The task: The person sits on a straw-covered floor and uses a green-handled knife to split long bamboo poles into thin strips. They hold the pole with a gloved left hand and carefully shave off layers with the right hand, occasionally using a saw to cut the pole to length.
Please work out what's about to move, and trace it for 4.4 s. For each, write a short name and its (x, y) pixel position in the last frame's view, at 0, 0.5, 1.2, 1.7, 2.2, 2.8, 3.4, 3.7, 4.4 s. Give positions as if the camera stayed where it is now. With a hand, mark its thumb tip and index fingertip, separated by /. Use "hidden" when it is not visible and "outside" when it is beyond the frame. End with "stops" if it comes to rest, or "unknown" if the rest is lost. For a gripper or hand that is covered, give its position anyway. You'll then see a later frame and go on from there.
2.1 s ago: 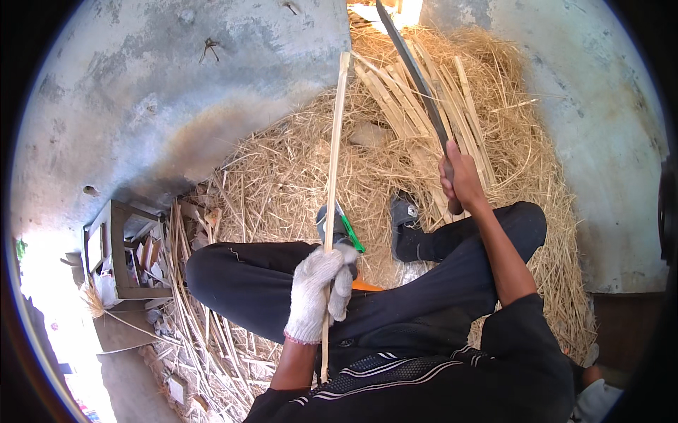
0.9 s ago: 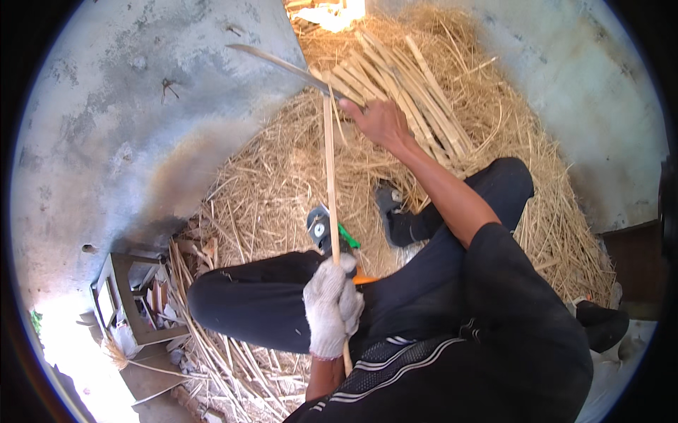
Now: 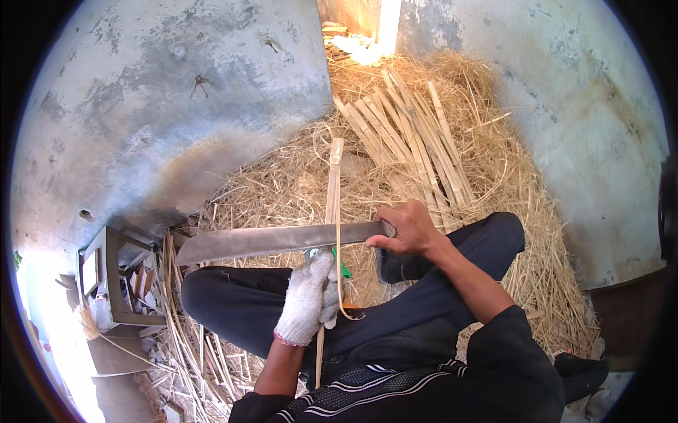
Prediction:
machete: (288, 239) (326, 147) (398, 109) (374, 90) (264, 227) (360, 114) (288, 208) (281, 242) (352, 143)
thin shaved bamboo strip: (328, 259) (337, 255) (347, 254) (352, 201) (333, 209) (352, 245) (350, 229) (347, 246) (336, 251)
left hand: (324, 254)/(337, 273) (342, 262)/(349, 280) (259, 370)/(258, 329) (358, 209)/(366, 225) (315, 224)/(320, 264) (343, 239)/(345, 278) (339, 241)/(342, 281) (333, 253)/(333, 295) (333, 266)/(348, 289)
right hand: (364, 246)/(389, 226) (366, 181)/(394, 200) (388, 111)/(388, 131) (363, 131)/(372, 155) (385, 240)/(387, 227) (388, 157)/(402, 167) (380, 240)/(383, 234) (383, 244)/(384, 234) (384, 210)/(392, 219)

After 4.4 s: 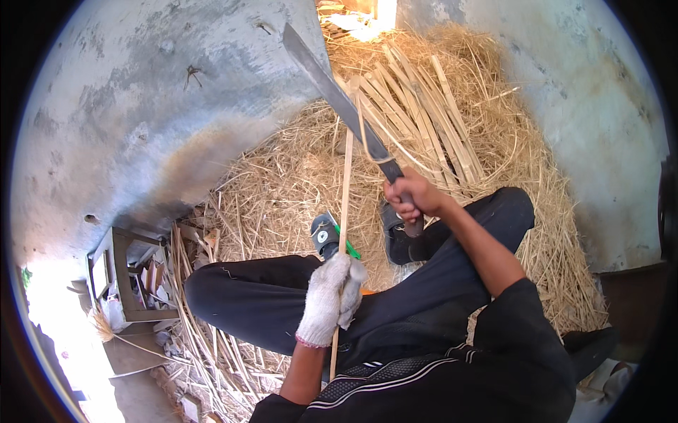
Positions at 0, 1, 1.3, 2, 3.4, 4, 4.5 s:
machete: (355, 122) (368, 109) (389, 108) (287, 241) (384, 93) (375, 120) (364, 170)
thin shaved bamboo strip: (342, 238) (361, 245) (364, 253) (346, 213) (338, 184) (240, 158) (279, 92)
left hand: (339, 254)/(356, 277) (359, 270)/(366, 289) (357, 276)/(369, 289) (346, 256)/(356, 259) (342, 269)/(333, 241) (227, 155)/(227, 150) (302, 99)/(302, 102)
right hand: (393, 191)/(400, 201) (386, 140)/(398, 149) (399, 162)/(406, 174) (390, 238)/(393, 228) (360, 121)/(355, 135) (365, 133)/(363, 143) (368, 187)/(377, 183)

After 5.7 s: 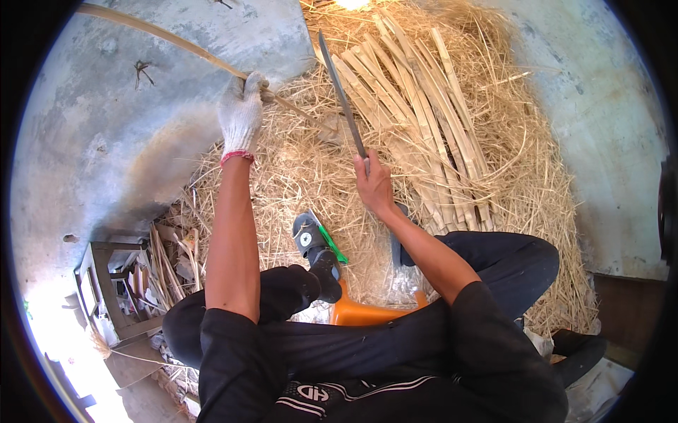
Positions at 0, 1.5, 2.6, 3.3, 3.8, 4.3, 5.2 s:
machete: (349, 116) (345, 119) (368, 119) (338, 126) (361, 163) stops
thin shaved bamboo strip: (238, 74) (270, 54) (263, 54) (278, 60) (276, 58) (276, 62) (260, 60)
left hand: (257, 74)/(261, 80) (284, 63)/(280, 71) (287, 67)/(284, 66) (299, 69)/(291, 71) (297, 73)/(292, 72) (299, 76)/(291, 76) (294, 79)/(290, 80)
right hand: (354, 165)/(362, 167) (357, 171)/(365, 174) (372, 162)/(374, 169) (353, 166)/(360, 174) (367, 176)/(374, 187) (365, 189)/(375, 195) (363, 178)/(364, 194)

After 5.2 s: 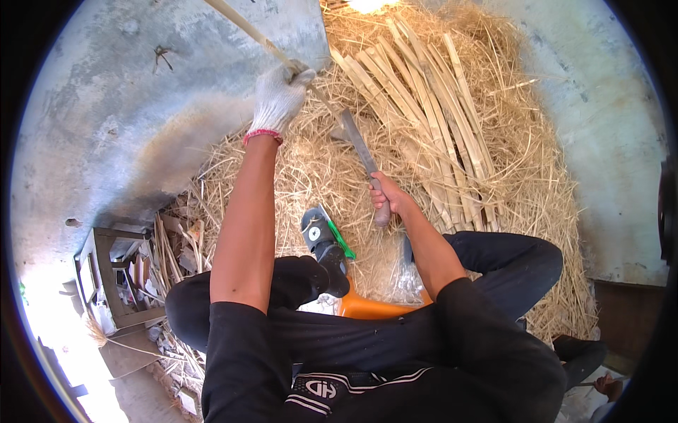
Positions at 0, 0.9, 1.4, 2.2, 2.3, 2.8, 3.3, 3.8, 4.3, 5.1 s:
machete: (366, 161) (356, 124) (366, 164) (361, 171) (373, 170) (370, 179) (372, 188) (360, 192) stops
thin shaved bamboo strip: (280, 55) (260, 67) (246, 71) (251, 61) (230, 46) (142, 228) (183, 298) hidden hidden hidden
wide bamboo slat: hidden hidden hidden hidden hidden hidden hidden hidden (459, 123) (497, 79)
left hand: (312, 75)/(307, 76) (296, 80)/(292, 81) (291, 81)/(290, 84) (275, 71)/(271, 75) (237, 55)/(234, 60) (157, 255)/(156, 250) (207, 299)/(193, 300) (160, 256)/(159, 250) (116, 85)/(124, 71) (269, 121)/(270, 104)
right hand: (372, 177)/(372, 193) (364, 159)/(370, 169) (370, 180)/(372, 193) (364, 188)/(370, 197) (370, 192)/(376, 203) (378, 205)/(383, 215) (378, 208)/(383, 218) (410, 163)/(411, 166) (469, 166)/(476, 161) (493, 103)/(490, 96)

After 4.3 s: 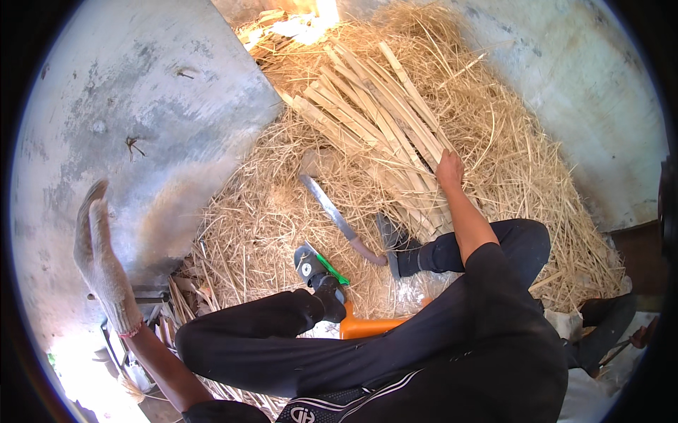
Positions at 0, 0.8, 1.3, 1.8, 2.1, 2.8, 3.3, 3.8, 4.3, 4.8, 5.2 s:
wide bamboo slat: (418, 125) (435, 69) (277, 106) (183, 205) (160, 239) (137, 229) (105, 287) (137, 307) (114, 318) (181, 350) (189, 337)
green-handled knife: (327, 265) (327, 265) (327, 265) (327, 265) (327, 265) (327, 265) (336, 290) (326, 249) (298, 256) (183, 375) (183, 382)
left hand: (97, 205)/(100, 187) (204, 201)/(205, 184) (59, 209)/(75, 148) (90, 204)/(85, 194) (79, 219)/(82, 202) (86, 214)/(80, 201) (37, 286)/(36, 257) (101, 315)/(75, 298) (93, 399)/(71, 372) (153, 398)/(145, 376) (154, 400)/(174, 357)
right hand: (441, 163)/(446, 156) (438, 95)/(435, 89) (295, 121)/(285, 149) (284, 243)/(297, 261) (292, 264)/(301, 267) (339, 273)/(340, 261) (335, 273)/(342, 275) (347, 242)/(355, 238) (341, 248)/(338, 225) (275, 322)/(267, 299) (258, 337)/(255, 316)

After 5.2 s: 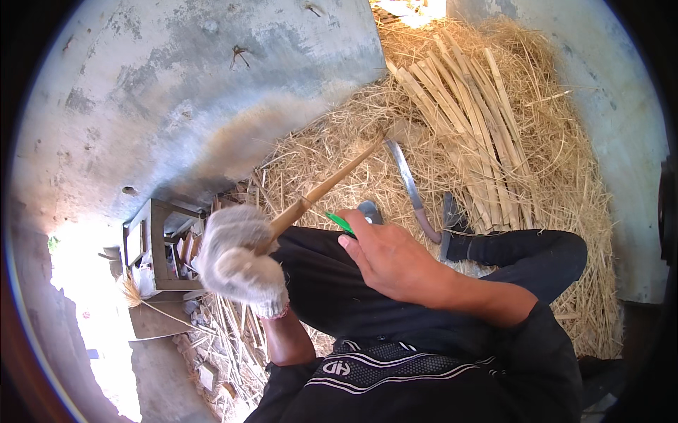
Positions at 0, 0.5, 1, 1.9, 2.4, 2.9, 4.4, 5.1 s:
wide bamboo slat: (302, 206) (306, 196) (312, 192) (312, 183) (323, 172) (314, 178) (335, 180) (323, 181)
green-handled knife: (335, 218) (333, 197) (328, 189) (329, 179) (375, 168) (342, 154) (390, 190) (364, 189)
left hand: (217, 267)/(254, 233) (219, 212)/(254, 221) (241, 213)/(260, 214) (247, 194)/(236, 179) (246, 189)/(222, 171) (227, 212)/(214, 189) (300, 212)/(287, 205) (253, 196)/(247, 175)
right hand: (346, 244)/(349, 224) (353, 226)/(357, 212) (344, 221)/(348, 207) (349, 210)/(355, 201) (372, 199)/(376, 189) (346, 213)/(354, 203) (361, 228)/(367, 222) (347, 220)/(358, 211)

